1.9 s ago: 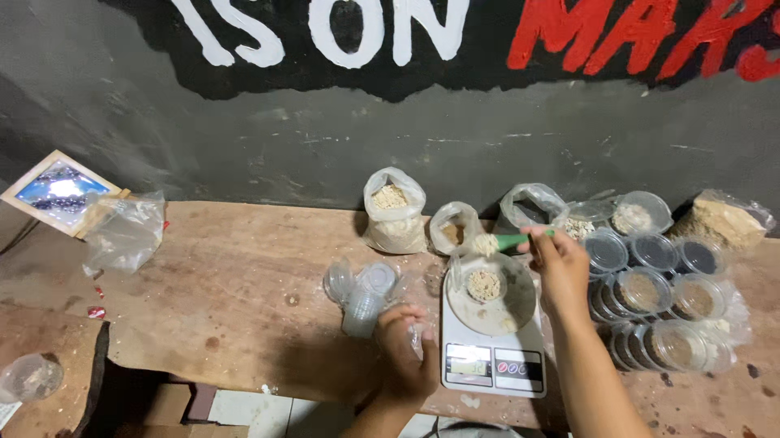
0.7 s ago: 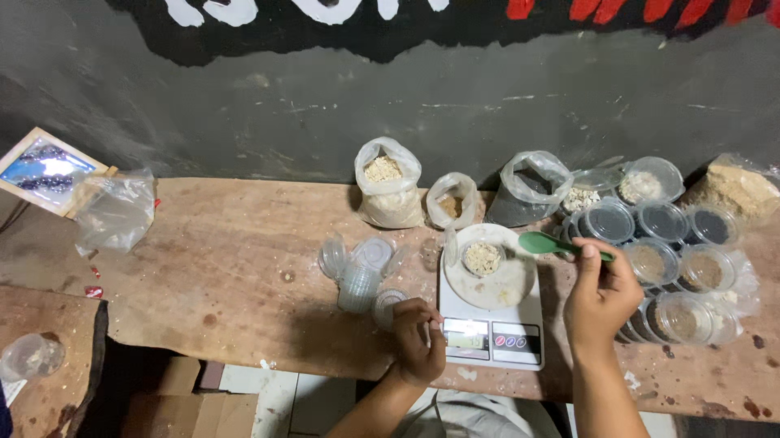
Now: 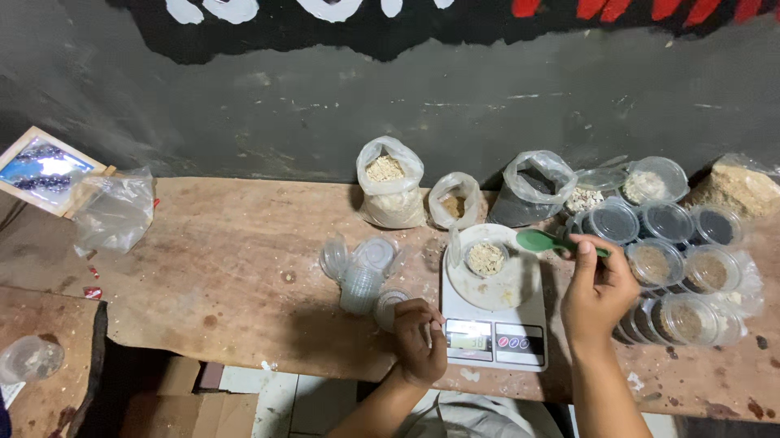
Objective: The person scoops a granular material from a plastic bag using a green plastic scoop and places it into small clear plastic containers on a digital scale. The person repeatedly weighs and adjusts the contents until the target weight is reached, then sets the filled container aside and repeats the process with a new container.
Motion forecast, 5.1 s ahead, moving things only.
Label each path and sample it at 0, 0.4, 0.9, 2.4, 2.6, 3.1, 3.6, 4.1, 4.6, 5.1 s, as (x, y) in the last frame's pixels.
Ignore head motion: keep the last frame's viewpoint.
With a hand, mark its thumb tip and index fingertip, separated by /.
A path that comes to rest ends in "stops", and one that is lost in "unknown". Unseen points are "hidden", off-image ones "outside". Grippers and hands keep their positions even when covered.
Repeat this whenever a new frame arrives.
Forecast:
green plastic scoop: (555, 243) (418, 161) (411, 163) (561, 245) (563, 245) (516, 257) (579, 223) (519, 216) (396, 166) (403, 168)
left hand: (429, 322)/(429, 317) (424, 325)/(425, 323) (423, 327)/(422, 325) (427, 323)/(428, 321) (427, 325)/(426, 321) (428, 325)/(429, 321) (428, 327)/(422, 318) (424, 325)/(419, 309) (425, 327)/(420, 322) (471, 298)/(460, 250)
right hand: (590, 242)/(576, 238) (426, 157)/(415, 155) (429, 144)/(415, 149) (588, 246)/(576, 242) (594, 245)/(578, 242) (536, 255)/(526, 249) (611, 221)/(599, 218) (533, 202)/(523, 202) (406, 147)/(407, 121) (526, 242)/(526, 216)

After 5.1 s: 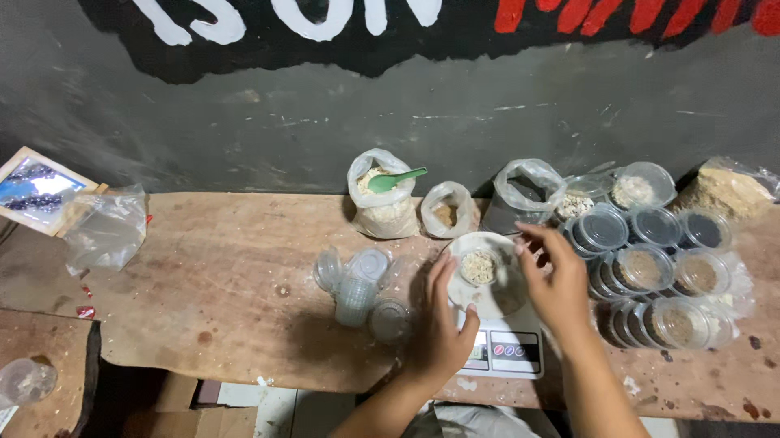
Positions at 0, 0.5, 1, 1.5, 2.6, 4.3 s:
small clear lidded container: (478, 268) (482, 263) (479, 265) (485, 272) outside (732, 334)
left hand: (467, 308)/(454, 261) (477, 313)/(481, 275) (479, 320)/(479, 275) (478, 330)/(481, 285) (452, 365)/(447, 350) (363, 301)/(324, 288)
right hand: (520, 250)/(519, 224) (488, 305)/(482, 270) (492, 300)/(484, 267) (486, 296)/(489, 268) (765, 372)/outside (716, 351)/(718, 340)

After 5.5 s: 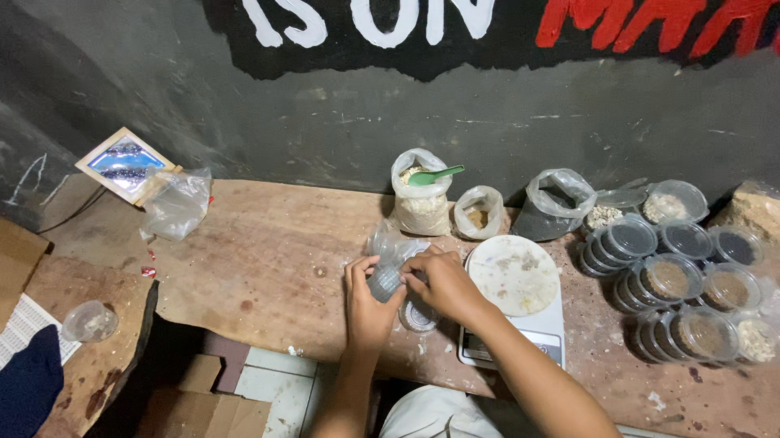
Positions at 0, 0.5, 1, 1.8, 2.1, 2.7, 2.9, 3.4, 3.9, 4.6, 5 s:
small clear lidded container: (396, 259) (488, 248) (525, 289) (514, 289) (510, 305) (524, 269) (517, 267) (519, 271) (513, 271) (512, 274) (490, 264)
left hand: (402, 288)/(377, 259) (393, 285)/(359, 260) (402, 281)/(371, 257) (487, 279)/(480, 243) (497, 274)/(499, 272) (488, 259)/(485, 256) (489, 260)/(483, 252) (488, 266)/(477, 256) (474, 264)/(469, 255) (479, 268)/(472, 258) (465, 270)/(456, 266)
right hand: (407, 278)/(406, 284) (482, 250)/(477, 241) (564, 286)/(560, 284) (532, 314)/(525, 299) (539, 317)/(521, 299) (520, 290)/(537, 251) (518, 291)/(522, 248) (520, 292)/(523, 256) (528, 294)/(533, 260) (551, 286)/(552, 266) (589, 313)/(585, 298)

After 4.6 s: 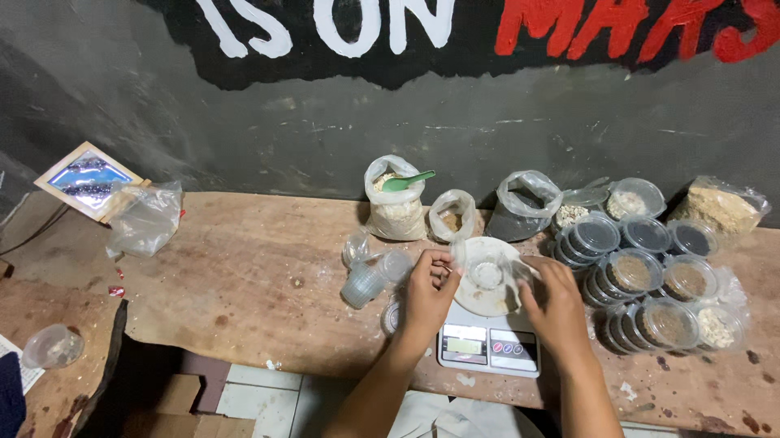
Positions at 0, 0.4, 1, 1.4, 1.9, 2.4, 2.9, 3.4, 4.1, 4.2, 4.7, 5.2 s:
green plastic scoop: (407, 181) (407, 181) (407, 181) (407, 181) (409, 179) (409, 181) (410, 172) (440, 163) (506, 249) (508, 256) (507, 267) (505, 268)
small clear lidded container: (485, 275) (461, 266) (486, 277) (477, 270) (466, 270) (466, 270) (468, 271) (479, 274) stops
left hand: (453, 270)/(446, 261) (439, 274)/(430, 270) (470, 280)/(455, 275) (441, 273)/(411, 239) (434, 258)/(381, 220) (436, 253)/(382, 213) (440, 258)/(420, 242) (449, 259)/(434, 255) (448, 260)/(433, 259) (450, 262)/(435, 260) (457, 264)/(442, 259) (443, 261)/(435, 248)
right hand: (523, 285)/(522, 265) (559, 310)/(555, 295) (560, 303)/(558, 288) (463, 201)/(472, 182) (412, 168)/(409, 175) (419, 173)/(412, 179) (428, 161)/(416, 165) (460, 153)/(451, 155) (528, 241)/(518, 243) (529, 246)/(519, 248) (511, 265)/(510, 263) (511, 267)/(509, 264)

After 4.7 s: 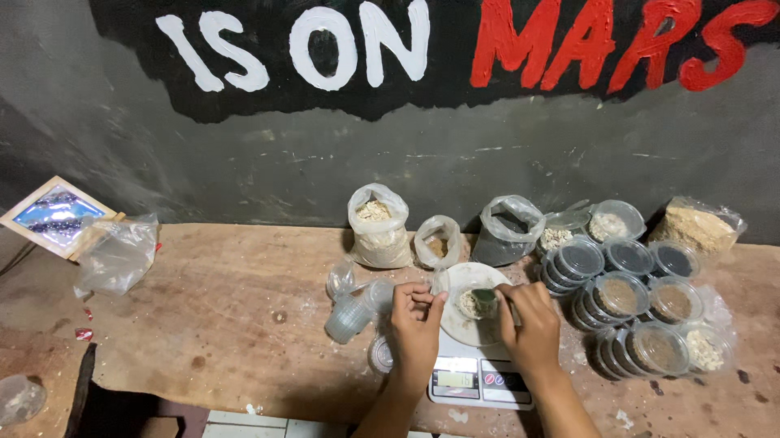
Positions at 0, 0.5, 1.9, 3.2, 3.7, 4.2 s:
green plastic scoop: (494, 298) (492, 299) (385, 207) (388, 207) (400, 198) (460, 221)
left hand: (443, 296)/(427, 291) (428, 295)/(419, 282) (386, 251)/(354, 211) (377, 241)/(353, 215) stops
right hand: (497, 296)/(497, 293) (498, 297)/(495, 293) (390, 194)/(383, 198) (397, 195)/(393, 203) (414, 187)/(408, 195) (480, 213)/(469, 210)

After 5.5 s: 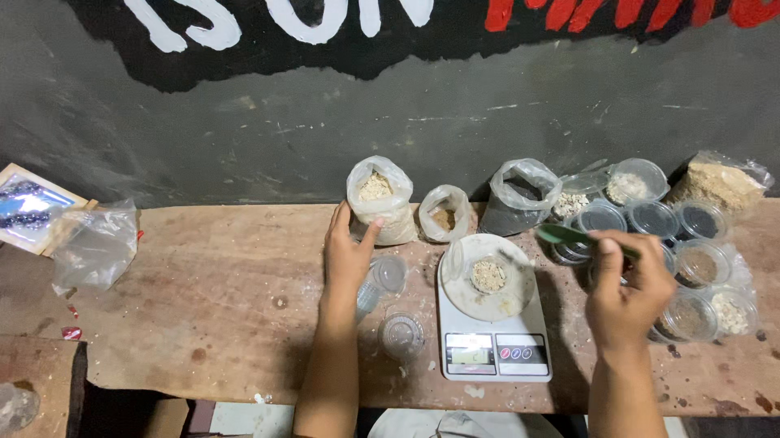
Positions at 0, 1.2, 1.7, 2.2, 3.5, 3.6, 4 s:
green plastic scoop: (580, 238) (393, 188) (394, 184) (400, 173) (519, 269) (520, 265) (485, 182)
left hand: (379, 219)/(360, 195) (391, 231)/(354, 192) (383, 220)/(352, 191) (382, 221)/(354, 194) (378, 219)/(355, 196) (380, 220)/(355, 197) (386, 231)/(349, 193)
right hand: (609, 239)/(594, 237) (391, 175)/(391, 189) (399, 175)/(395, 185) (415, 157)/(406, 159) (532, 269)/(522, 264) (535, 260)/(525, 261) (498, 179)/(487, 180)

